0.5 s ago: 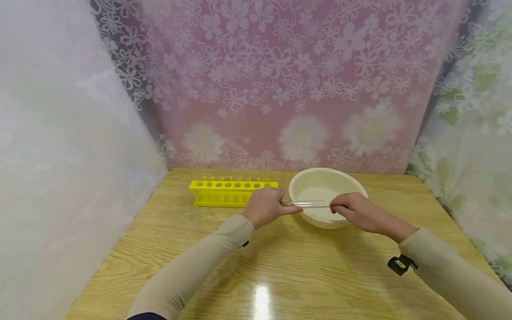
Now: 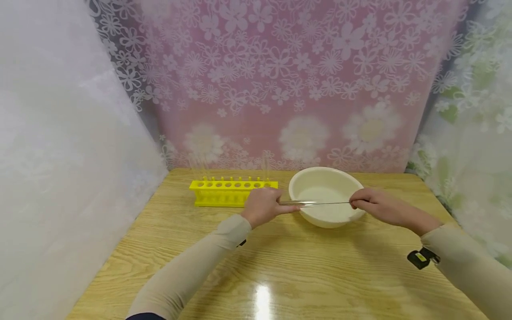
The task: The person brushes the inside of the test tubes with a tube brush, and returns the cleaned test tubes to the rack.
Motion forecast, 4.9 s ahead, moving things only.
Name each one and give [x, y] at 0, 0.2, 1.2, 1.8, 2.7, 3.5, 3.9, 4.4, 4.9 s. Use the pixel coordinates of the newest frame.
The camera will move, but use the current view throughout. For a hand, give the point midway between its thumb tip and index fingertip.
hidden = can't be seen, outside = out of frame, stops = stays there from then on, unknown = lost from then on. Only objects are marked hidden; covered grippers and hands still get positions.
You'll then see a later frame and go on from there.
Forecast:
wire tube brush with brown bristles: [323, 201] [335, 199] [296, 204] [301, 205] [317, 204] [316, 199] [374, 185] [375, 190] [375, 196]
clear glass test tube: [290, 203] [279, 204] [293, 204] [295, 203] [285, 204] [283, 200] [265, 198] [271, 196] [274, 196]
left hand: [290, 210] [281, 208] [294, 208] [298, 209] [289, 209] [285, 207] [271, 203] [278, 203] [283, 201]

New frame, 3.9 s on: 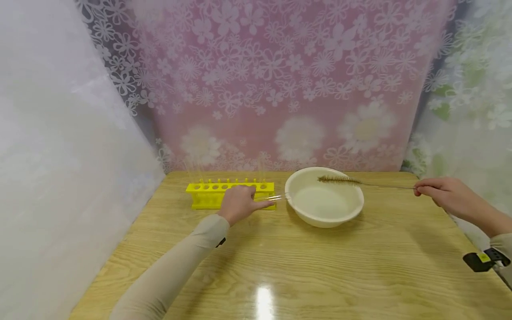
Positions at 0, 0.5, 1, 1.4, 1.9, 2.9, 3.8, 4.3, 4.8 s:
wire tube brush with brown bristles: [368, 184] [370, 189] [370, 194] [368, 196] [365, 198] [361, 199] [356, 199] stops
clear glass test tube: [261, 199] [267, 197] [270, 197] [273, 194] [273, 189] [275, 184] [215, 168] [207, 159] [209, 165]
left hand: [267, 204] [274, 203] [279, 201] [282, 197] [284, 194] [274, 188] [230, 166] [218, 166] [220, 176]
right hand: [416, 186] [419, 189] [418, 191] [417, 191] [414, 192] [410, 193] [403, 193] [402, 195] [399, 196]

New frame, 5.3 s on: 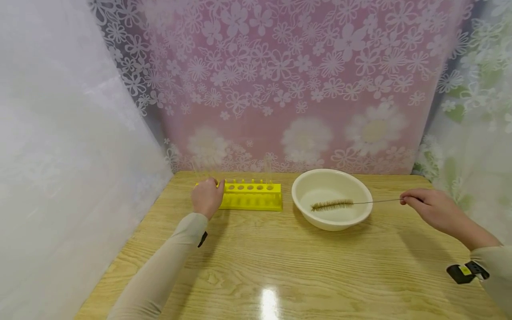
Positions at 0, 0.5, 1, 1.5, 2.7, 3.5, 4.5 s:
wire tube brush with brown bristles: [358, 204] [355, 201] [351, 199] [350, 202] [347, 200] [354, 195] [360, 189]
clear glass test tube: [269, 176] [269, 176] [269, 176] [269, 176] [270, 174] [267, 161] [283, 180]
left hand: [228, 187] [228, 190] [228, 192] [249, 187] [278, 176] [276, 159] [291, 182]
right hand: [404, 197] [400, 195] [391, 194] [388, 197] [391, 197] [400, 193] [409, 188]

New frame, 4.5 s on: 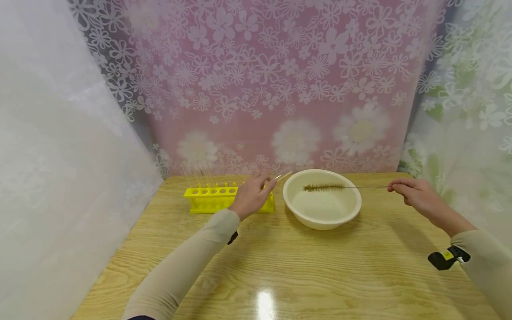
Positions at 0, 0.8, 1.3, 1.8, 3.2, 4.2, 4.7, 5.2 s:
wire tube brush with brown bristles: [348, 188] [349, 183] [349, 183] [348, 184] [293, 200] stops
clear glass test tube: [270, 182] [275, 192] [278, 192] [279, 192] [291, 200] stops
left hand: [281, 183] [284, 193] [286, 194] [286, 195] [300, 202] stops
right hand: [394, 185] [396, 180] [396, 180] [395, 181] [330, 193] [339, 195] [336, 203] [334, 206]

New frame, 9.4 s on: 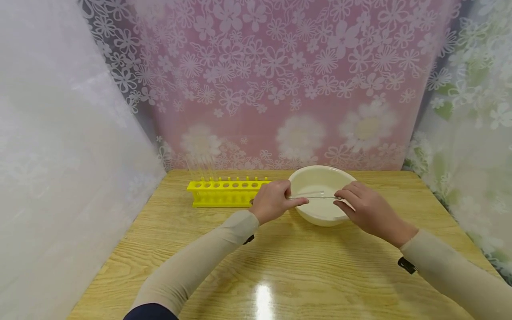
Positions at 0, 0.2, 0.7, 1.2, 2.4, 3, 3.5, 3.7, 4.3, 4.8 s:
wire tube brush with brown bristles: [297, 198] [297, 199] [298, 200] [298, 200] [324, 197] [326, 194] [310, 199] [295, 201] [302, 201] [328, 197]
clear glass test tube: [293, 196] [293, 198] [294, 200] [293, 199] [280, 200] [284, 198] [287, 201] [292, 201] [288, 201] [280, 200]
left hand: [302, 201] [303, 202] [303, 205] [301, 204] [289, 204] [289, 202] [293, 205] [300, 206] [293, 206] [285, 205]
right hand: [339, 200] [341, 203] [340, 200] [340, 202] [365, 199] [372, 195] [352, 198] [336, 203] [347, 201] [372, 195]

